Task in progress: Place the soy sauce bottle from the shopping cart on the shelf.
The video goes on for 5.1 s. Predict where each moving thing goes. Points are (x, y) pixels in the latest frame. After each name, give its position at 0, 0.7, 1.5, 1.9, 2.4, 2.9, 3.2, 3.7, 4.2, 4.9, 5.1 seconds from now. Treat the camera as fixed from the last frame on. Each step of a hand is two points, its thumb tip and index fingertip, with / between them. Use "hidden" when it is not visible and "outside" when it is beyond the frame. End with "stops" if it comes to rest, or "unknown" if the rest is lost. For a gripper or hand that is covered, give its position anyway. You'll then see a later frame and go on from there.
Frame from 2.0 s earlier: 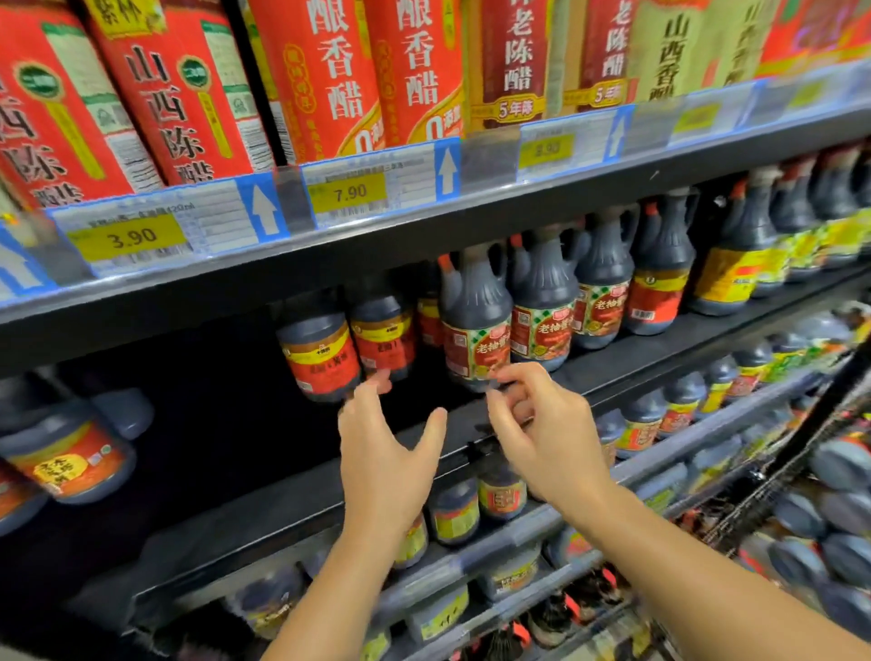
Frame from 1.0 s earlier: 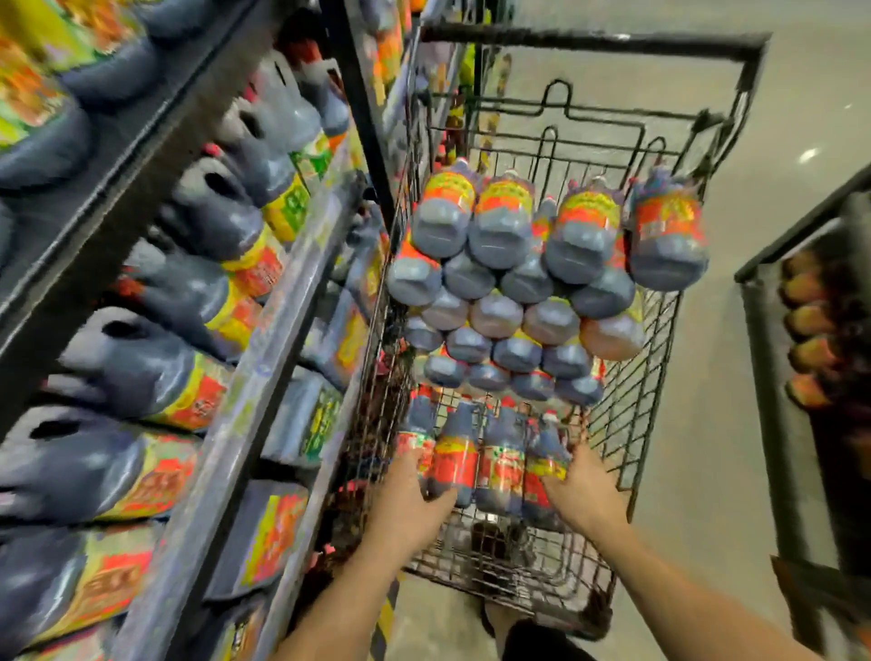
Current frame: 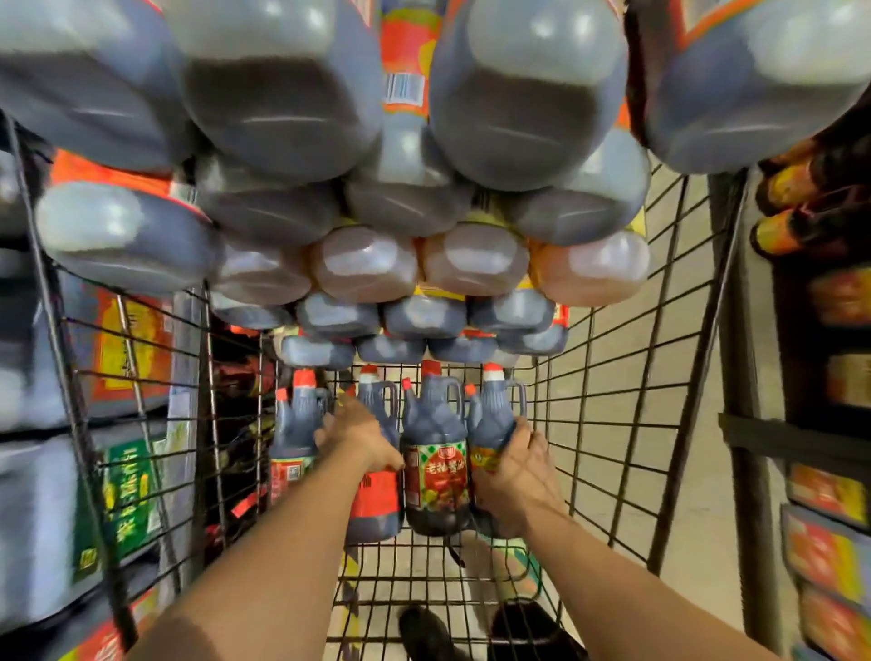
soy sauce bottle with red and yellow label: (373, 470) (355, 475) (304, 552) outside hidden hidden hidden hidden hidden hidden hidden
soy sauce bottle with red and yellow label: (494, 450) (496, 451) (482, 461) (417, 516) hidden hidden hidden hidden hidden hidden hidden
left hand: (403, 464)/(337, 395) (398, 491)/(313, 415) (353, 572)/(260, 496) outside unknown
right hand: (476, 459)/(521, 417) (463, 454)/(528, 417) (445, 476)/(494, 448) (350, 596)/(430, 511) unknown

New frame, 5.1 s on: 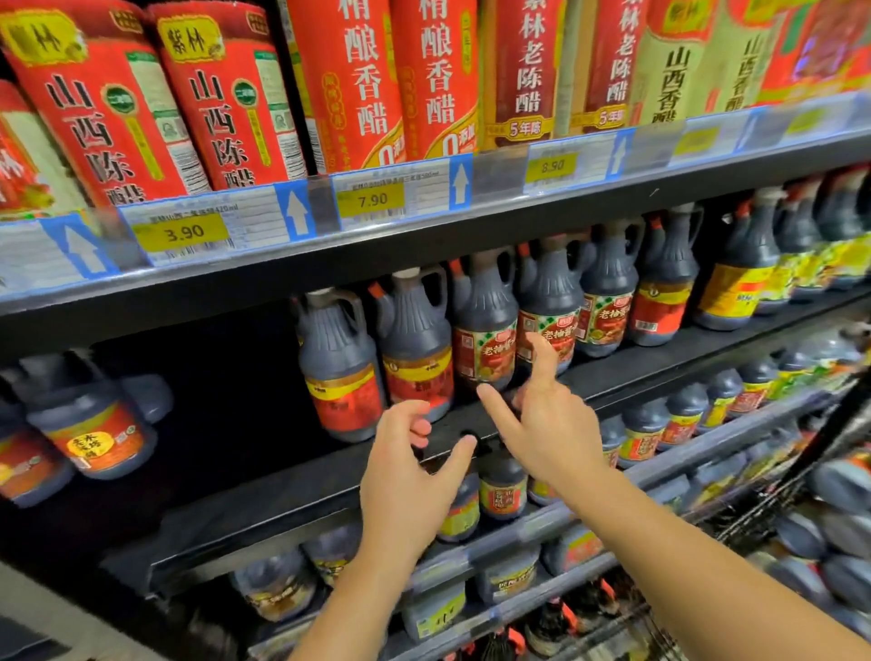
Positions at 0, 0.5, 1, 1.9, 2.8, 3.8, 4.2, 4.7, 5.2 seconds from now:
soy sauce bottle with green-edged label: (694, 626) (694, 626) (694, 626) (698, 636) (764, 574) (557, 428) (337, 445) (222, 423) (231, 369)
soy sauce bottle with green-edged label: outside outside outside outside outside (673, 441) (463, 431) (355, 438) (347, 425)
left hand: (471, 439)/(432, 405) (757, 512)/(721, 483) (800, 597)/(781, 573) outside/(722, 585) (833, 597)/(776, 527) (623, 478)/(538, 381) (406, 478)/(304, 413) (289, 431)/(186, 393) (295, 373)/(217, 339)
right hand: (484, 385)/(541, 327) (771, 500)/(807, 486) outside outside (840, 617)/outside (615, 462)/(704, 397) (415, 480)/(482, 384) (315, 497)/(368, 384) (306, 491)/(358, 374)

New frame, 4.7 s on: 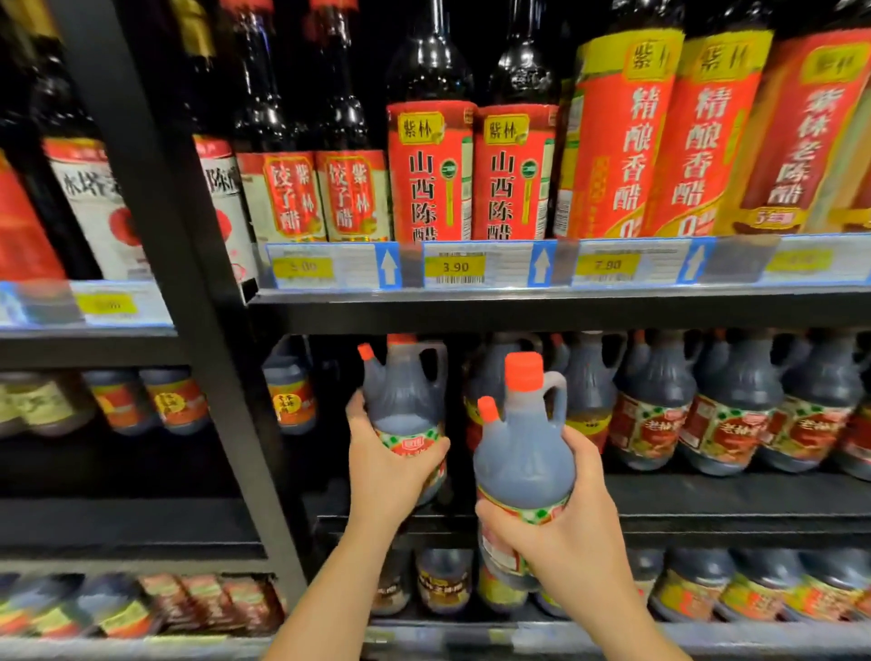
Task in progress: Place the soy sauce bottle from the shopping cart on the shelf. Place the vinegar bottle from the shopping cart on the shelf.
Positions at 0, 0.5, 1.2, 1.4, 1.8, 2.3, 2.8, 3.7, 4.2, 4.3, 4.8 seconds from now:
soy sauce bottle with green-edged label: (407, 420) (415, 375) (401, 372) (401, 372) (401, 372) hidden hidden hidden hidden hidden hidden
soy sauce bottle with green-edged label: (523, 470) (515, 456) (489, 454) (478, 447) (423, 422) (416, 400) (416, 398) (416, 398) hidden hidden hidden
left hand: (447, 444)/(376, 385) (453, 392)/(398, 346) (432, 404)/(366, 362) (411, 452)/(355, 396) (291, 497)/(263, 464) (318, 489)/(270, 435) (308, 512)/(259, 451) outside/(664, 613) outside outside unknown
right hand: (476, 512)/(544, 424) (468, 504)/(534, 412) (441, 494)/(512, 410) (428, 477)/(502, 406) (375, 435)/(459, 399) (374, 408)/(460, 379) (402, 414)/(471, 364) outside/(807, 660) unknown

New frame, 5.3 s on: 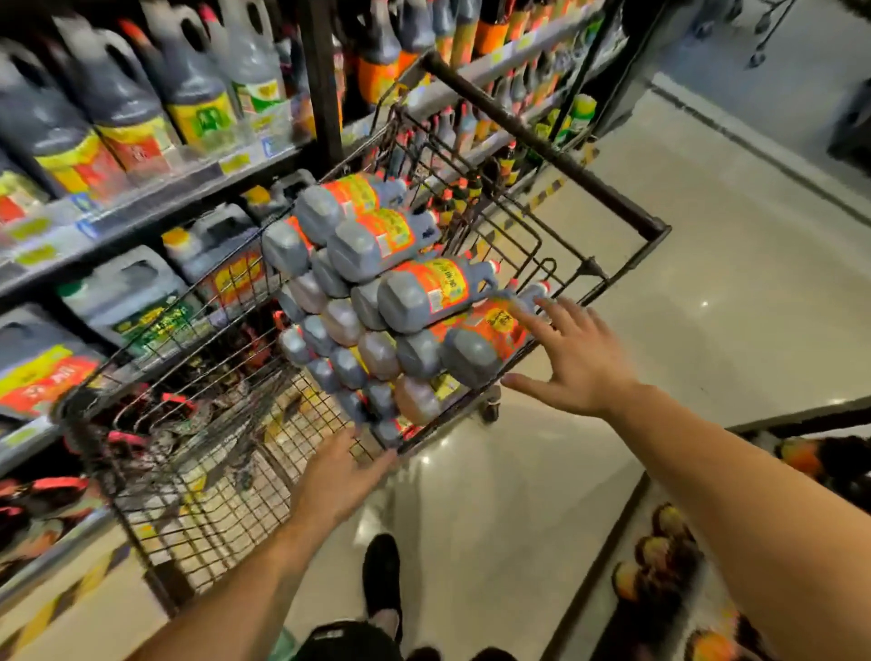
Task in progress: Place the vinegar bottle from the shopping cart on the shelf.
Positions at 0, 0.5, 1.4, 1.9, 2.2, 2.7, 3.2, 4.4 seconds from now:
left hand: (396, 443)/(366, 428) (388, 447)/(371, 462) (361, 511)/(346, 531) (263, 608)/(249, 612) outside outside outside outside
right hand: (504, 377)/(515, 300) (488, 361)/(473, 307) (466, 414)/(452, 353) (387, 495)/(383, 415) (317, 572)/(318, 476) outside/(168, 634) outside outside

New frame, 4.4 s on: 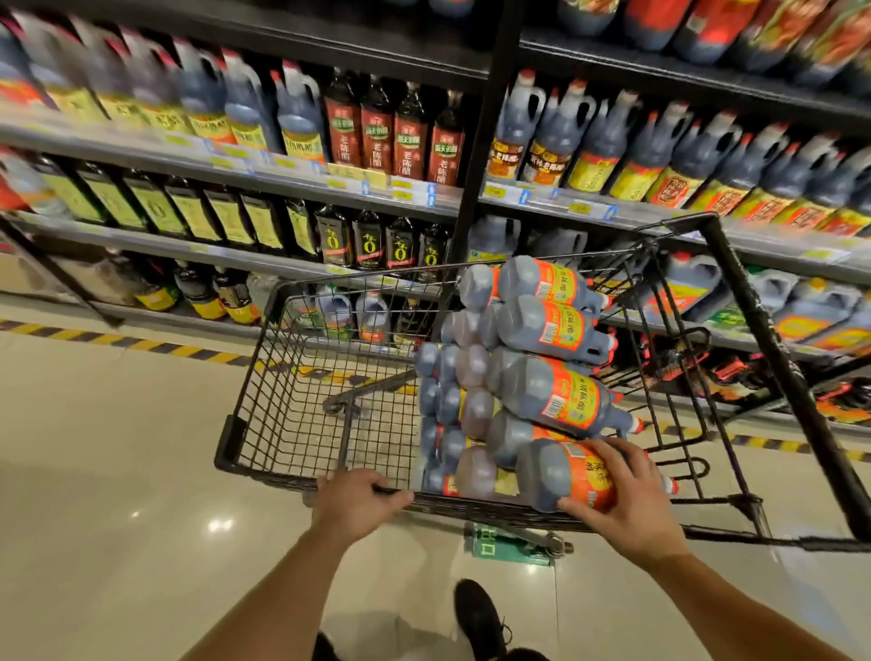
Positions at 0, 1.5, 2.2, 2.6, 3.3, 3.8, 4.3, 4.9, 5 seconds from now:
vinegar jug with yellow and orange label: (562, 397) (562, 397) (562, 397) (562, 397) (548, 380) (528, 326) (446, 53) outside outside
vinegar jug with round yellow emblem: (582, 474) (582, 474) (582, 474) (582, 474) (561, 460) (545, 442) (495, 207) outside outside
left hand: (417, 489)/(394, 488) (284, 219)/(295, 212) (407, 188)/(423, 184) (514, 293)/(536, 284) (535, 423)/(567, 377) (506, 371)/(552, 348) (438, 150)/(499, 76) outside outside
right hand: (561, 498)/(586, 443) (346, 285)/(368, 283) (427, 318)/(453, 335) (537, 409)/(572, 458) (547, 418)/(593, 492) (517, 406)/(545, 469) (453, 185)/(529, 226) outside outside

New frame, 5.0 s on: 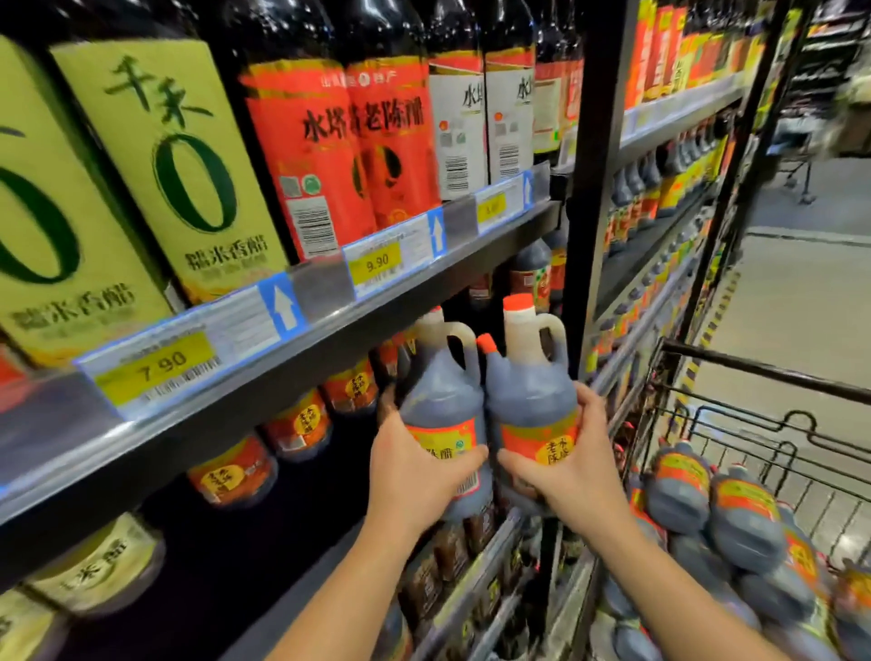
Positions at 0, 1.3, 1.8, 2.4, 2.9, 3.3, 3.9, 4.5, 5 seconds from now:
vinegar jug with yellow and orange label: (445, 420) (382, 384) stops
vinegar jug with round yellow emblem: (533, 409) (437, 349) (434, 356) stops
vinegar jug with yellow and orange label: (679, 487) (679, 487) (679, 487) (679, 487) (679, 487) (679, 487) (682, 481) (682, 491) (634, 435)
vinegar jug with yellow and orange label: (746, 518) (746, 518) (746, 518) (746, 518) (746, 518) (746, 518) (736, 512) (766, 518) (764, 465)
left hand: (484, 450)/(439, 405) (415, 408)/(337, 377) (412, 423)/(330, 382) (583, 491)/(539, 437) (711, 515)/(656, 462) (712, 488)/(658, 455) (725, 495)/(684, 486) (710, 526)/(678, 487) (686, 504)/(624, 426)
right hand: (499, 456)/(554, 386) (421, 390)/(438, 326) (430, 404)/(457, 337) (642, 488)/(674, 442) (854, 563)/outside (745, 489)/(800, 501) (721, 482)/(754, 502) (747, 517)/(785, 500) (740, 498)/(781, 439)

